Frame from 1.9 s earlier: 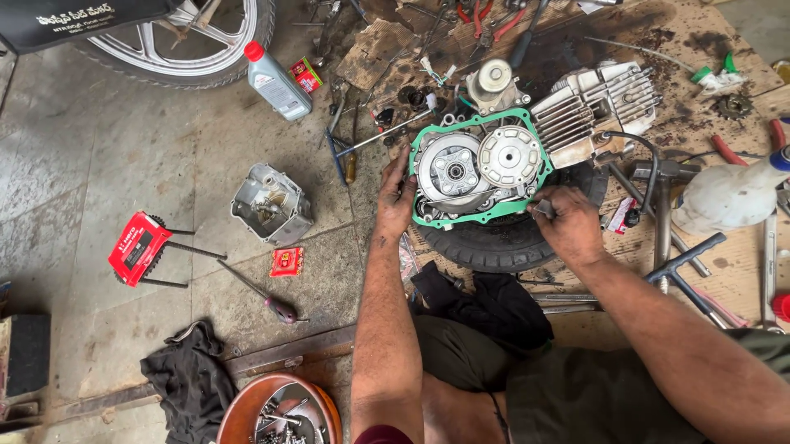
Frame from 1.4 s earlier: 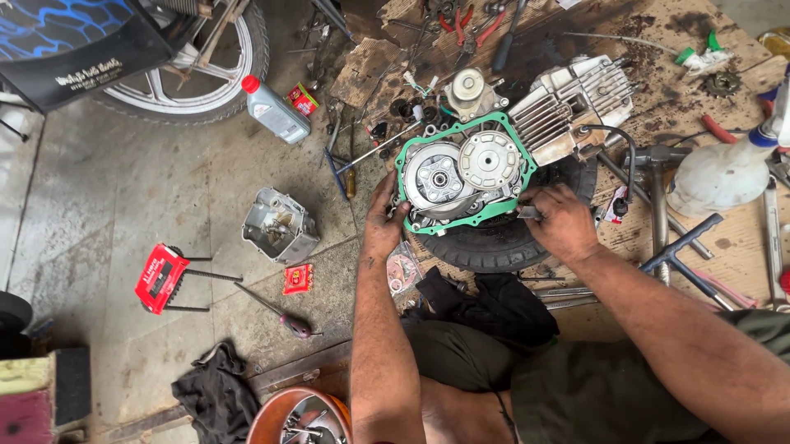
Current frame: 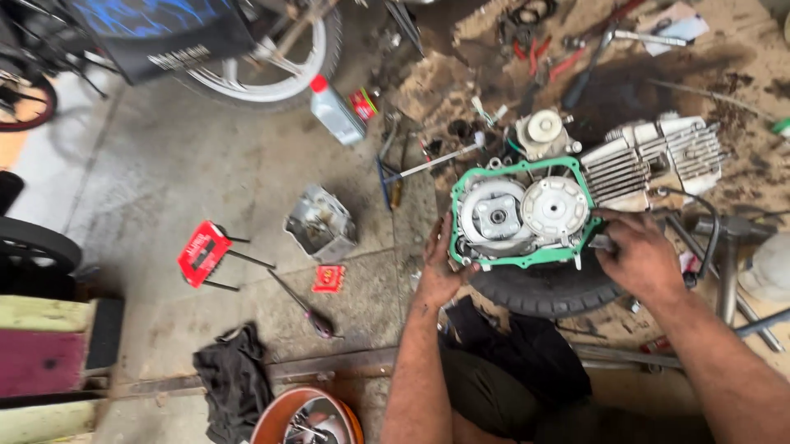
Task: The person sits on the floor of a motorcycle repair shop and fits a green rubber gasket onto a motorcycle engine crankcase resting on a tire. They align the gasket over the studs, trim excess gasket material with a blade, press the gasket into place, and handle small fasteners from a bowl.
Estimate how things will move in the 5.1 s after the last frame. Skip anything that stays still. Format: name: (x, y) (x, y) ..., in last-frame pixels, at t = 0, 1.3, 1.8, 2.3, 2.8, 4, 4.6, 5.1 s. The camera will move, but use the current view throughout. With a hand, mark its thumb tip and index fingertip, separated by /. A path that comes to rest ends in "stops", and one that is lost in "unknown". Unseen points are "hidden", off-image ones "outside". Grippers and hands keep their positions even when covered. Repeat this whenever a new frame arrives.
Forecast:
small flat metal blade: (602, 242) hidden hidden hidden (631, 314) (742, 292) (731, 282) (622, 287)
red and white sealant tube: (657, 354) (657, 354) (657, 354) (657, 354) (657, 354) (673, 326) (638, 294) (585, 299)
left hand: (482, 268)/(449, 214) (508, 260)/(450, 206) (497, 267)/(447, 209) (479, 261)/(448, 214) (452, 249)/(416, 218) (656, 326)/(667, 314) (644, 307)/(638, 301) (587, 305)/(582, 297)
right hand: (604, 253)/(612, 245) (562, 252)/(599, 226) (560, 256)/(599, 232) (577, 259)/(623, 241) (607, 329)/(616, 313) (751, 317)/(745, 290) (737, 303)/(719, 289) (634, 303)/(641, 298)

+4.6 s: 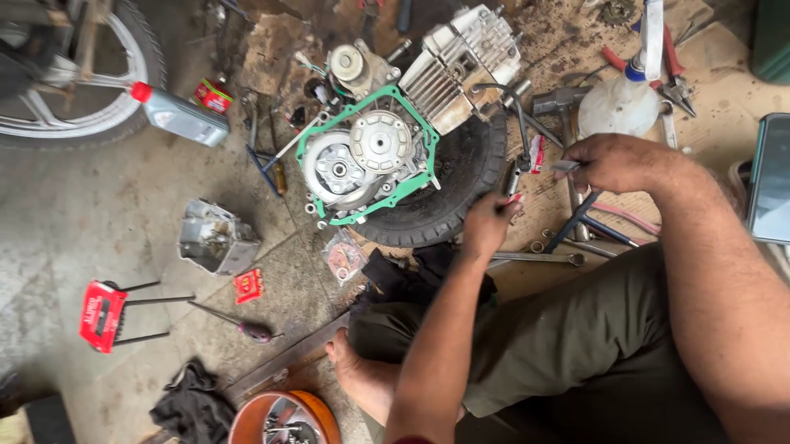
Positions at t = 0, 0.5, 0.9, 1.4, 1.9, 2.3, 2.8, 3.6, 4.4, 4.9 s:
small flat metal blade: (567, 166) (476, 202) (461, 210) (456, 207) (449, 208) (442, 211) (447, 209) hidden hidden hidden
red and white sealant tube: (512, 201) (450, 223) (439, 220) (437, 219) (435, 219) (445, 211) (442, 225) (474, 227) (461, 221) (483, 197)
left hand: (519, 211)/(515, 207) (453, 227)/(450, 221) (444, 223)/(437, 224) (444, 220)/(439, 223) (442, 219)/(437, 221) (444, 221)/(442, 221) (448, 220)/(444, 220) (467, 229)/(465, 227) (457, 224)/(457, 217) (355, 230)/(355, 226)
right hand: (573, 183)/(562, 175) (486, 212)/(493, 206) (464, 216)/(476, 210) (463, 217)/(460, 202) (461, 216)/(464, 205) (458, 220)/(458, 212) (463, 211)/(462, 197) (482, 235)/(481, 221) (475, 238)/(473, 219) (492, 211)/(496, 213)

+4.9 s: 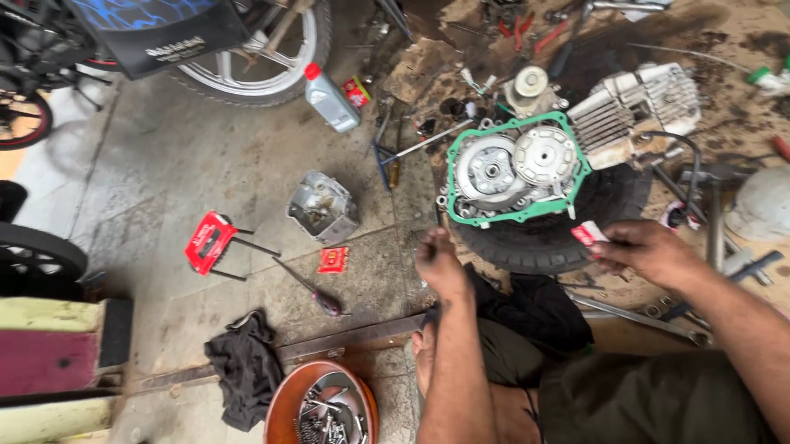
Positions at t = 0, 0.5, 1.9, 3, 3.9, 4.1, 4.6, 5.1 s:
green crankcase gasket: (517, 169) (508, 174) (545, 184) (575, 246) (551, 247) (554, 248) (556, 249) (564, 258)
red and white sealant tube: (589, 234) (594, 219) (595, 199) (596, 236) (608, 230) (606, 234) (611, 233) (618, 231)
left hand: (446, 231)/(446, 228) (442, 172)/(442, 149) (474, 184)/(471, 172) (541, 246)/(540, 232) (539, 248)/(538, 236) (544, 249)/(542, 240) stops
right hand: (595, 250)/(596, 254) (602, 234)/(599, 236) (597, 214)/(586, 209) (604, 247)/(601, 245) (608, 243)/(610, 234) (605, 244)/(609, 237) (606, 241)/(614, 238) (612, 241)/(618, 231)

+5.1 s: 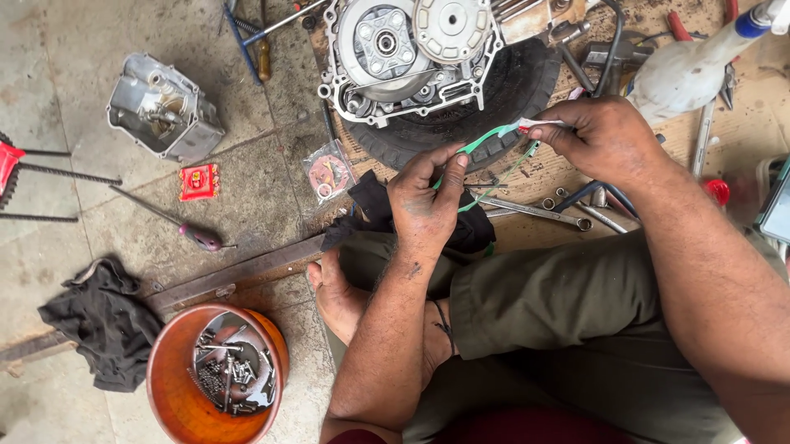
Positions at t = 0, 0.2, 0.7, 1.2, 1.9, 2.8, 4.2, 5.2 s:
green crankcase gasket: (486, 163) (493, 160) (510, 155) (507, 157) (504, 156) (497, 154) (500, 189) (527, 178)
red and white sealant tube: (538, 125) (539, 124) (549, 116) (557, 108) (570, 98) (584, 152) hidden (576, 189)
left hand: (465, 158)/(461, 146) (465, 159)/(463, 147) (459, 163)/(457, 151) (453, 168)/(451, 156) (442, 174)/(441, 160) (440, 168)/(437, 158) (505, 178)/(500, 161) (495, 176)/(487, 177)
right hand: (532, 137)/(537, 124) (533, 136)/(541, 124) (545, 128)/(554, 119) (554, 117)/(565, 114) (564, 108)/(575, 104) (598, 154)/(592, 141) (522, 188)/(523, 171) (546, 170)/(537, 144)

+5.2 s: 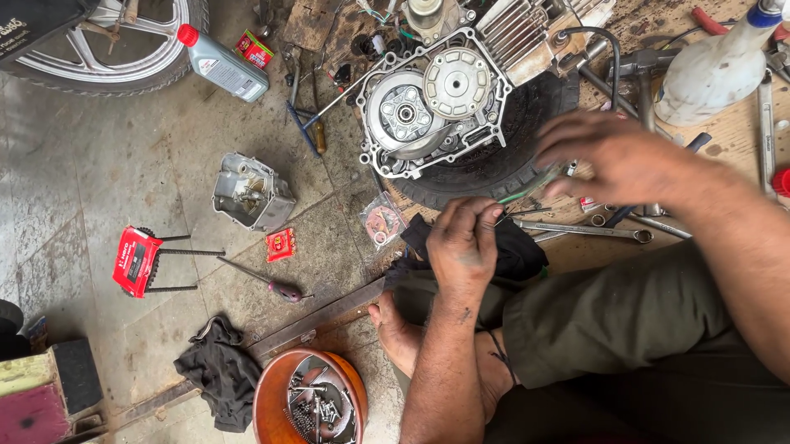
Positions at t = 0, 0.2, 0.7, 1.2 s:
green crankcase gasket: (525, 200) (512, 217) (513, 207) (512, 191)
left hand: (495, 203)/(488, 204) (503, 205)/(494, 203) (471, 203)/(466, 204) (452, 208)/(451, 207)
right hand: (550, 189)/(539, 166) (521, 217)/(518, 198) (553, 188)/(548, 176) (589, 150)/(571, 146)

